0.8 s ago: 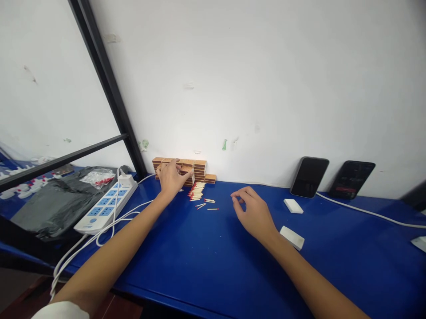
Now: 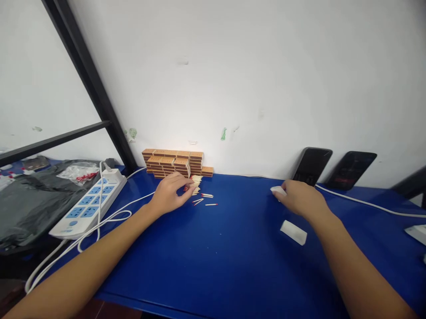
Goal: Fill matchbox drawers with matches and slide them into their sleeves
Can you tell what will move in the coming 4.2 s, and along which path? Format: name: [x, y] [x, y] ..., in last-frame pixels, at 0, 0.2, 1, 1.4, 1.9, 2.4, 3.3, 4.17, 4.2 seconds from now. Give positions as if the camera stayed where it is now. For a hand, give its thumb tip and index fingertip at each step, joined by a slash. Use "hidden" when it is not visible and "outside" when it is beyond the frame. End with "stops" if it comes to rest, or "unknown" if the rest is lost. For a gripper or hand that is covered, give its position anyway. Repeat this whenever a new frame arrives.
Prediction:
white matchbox drawer: [278, 191] [225, 207] [206, 211] [203, 205] [201, 204] [194, 189] [190, 189] [200, 204] [200, 204]
red-tipped match: [207, 195] [207, 195] [215, 198] [215, 197] [202, 204] hidden hidden hidden hidden
red-tipped match: [211, 205] [211, 205] [211, 205] [211, 205] [210, 206] [209, 208] [198, 206] stops
left hand: [195, 187]/[195, 187] [202, 213]/[203, 196] [202, 219]/[200, 210] [200, 213]/[198, 205] [199, 209]/[198, 201] [191, 194]/[187, 188] [190, 194]/[185, 187] [198, 210]/[196, 202] [198, 210]/[196, 202]
right hand: [274, 191]/[281, 194] [225, 210]/[223, 205] [220, 195]/[220, 198] [221, 195]/[221, 198] [209, 200]/[210, 201] [210, 199]/[216, 210] [201, 205]/[202, 204] [205, 202]/[208, 202] [206, 201]/[209, 202]

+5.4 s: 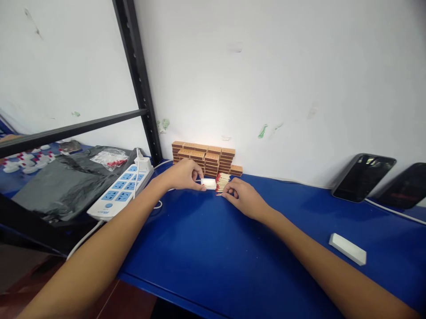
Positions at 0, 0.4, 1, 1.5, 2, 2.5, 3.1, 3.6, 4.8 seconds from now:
white matchbox drawer: [208, 183] [209, 188] [207, 188] [207, 187] [208, 187] [212, 191] [222, 194] [213, 180] [213, 180]
left hand: [205, 190]/[202, 183] [205, 196]/[201, 187] [204, 195]/[200, 187] [205, 194]/[201, 185] [206, 194]/[201, 185] [210, 198]/[206, 189] [219, 202]/[217, 191] [211, 187]/[205, 180] [211, 188]/[205, 181]
right hand: [224, 194]/[224, 196] [232, 193]/[232, 196] [229, 192]/[226, 193] [226, 196]/[227, 197] [228, 197]/[228, 200] [228, 191]/[229, 191] [225, 192]/[226, 192] [233, 190]/[230, 189] [235, 193]/[236, 196]

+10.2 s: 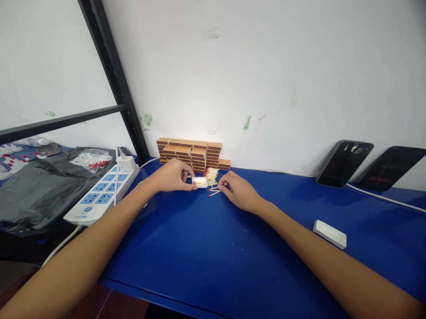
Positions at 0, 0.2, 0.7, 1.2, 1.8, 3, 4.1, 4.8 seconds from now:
white matchbox drawer: [200, 183] [199, 181] [201, 183] [202, 183] [210, 192] [203, 193] [199, 191] [200, 190]
left hand: [198, 188]/[193, 182] [197, 188]/[193, 180] [198, 190]/[194, 182] [199, 190]/[195, 183] [206, 199]/[204, 190] [199, 200]/[195, 193] [194, 198]/[191, 191] [197, 197]/[192, 189]
right hand: [221, 185]/[220, 187] [221, 186]/[221, 190] [218, 193]/[220, 196] [218, 195]/[220, 199] [215, 186]/[216, 187] [214, 186]/[216, 186] [219, 186]/[218, 187] [217, 189]/[216, 188]

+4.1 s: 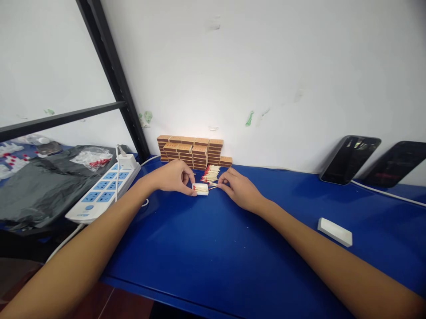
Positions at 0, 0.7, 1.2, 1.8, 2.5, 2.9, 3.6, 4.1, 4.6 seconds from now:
white matchbox drawer: [200, 189] [202, 187] [203, 182] [210, 185] [205, 174] stops
left hand: [196, 196]/[193, 188] [198, 194]/[194, 187] [199, 189]/[194, 182] [208, 193]/[205, 185] [200, 181]/[197, 174] stops

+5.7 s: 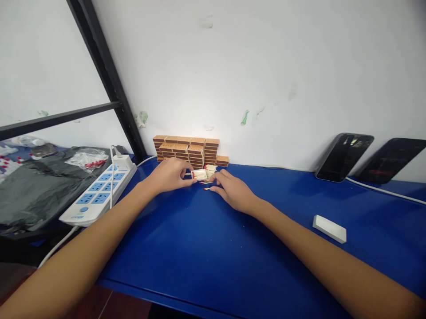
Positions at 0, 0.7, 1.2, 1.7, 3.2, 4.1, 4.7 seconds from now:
white matchbox drawer: [200, 175] [199, 176] [208, 185] [198, 171] [198, 172] [199, 175] [206, 182]
left hand: [195, 181]/[192, 175] [195, 181]/[192, 175] [205, 191]/[202, 184] [194, 178]/[190, 172] [194, 179]/[190, 173] [196, 181]/[193, 174] [203, 188]/[197, 182]
right hand: [212, 188]/[211, 185] [213, 186]/[215, 188] [212, 182]/[211, 182] [213, 186]/[208, 183] [211, 184]/[213, 187] [212, 184]/[213, 184] [213, 178]/[214, 180]

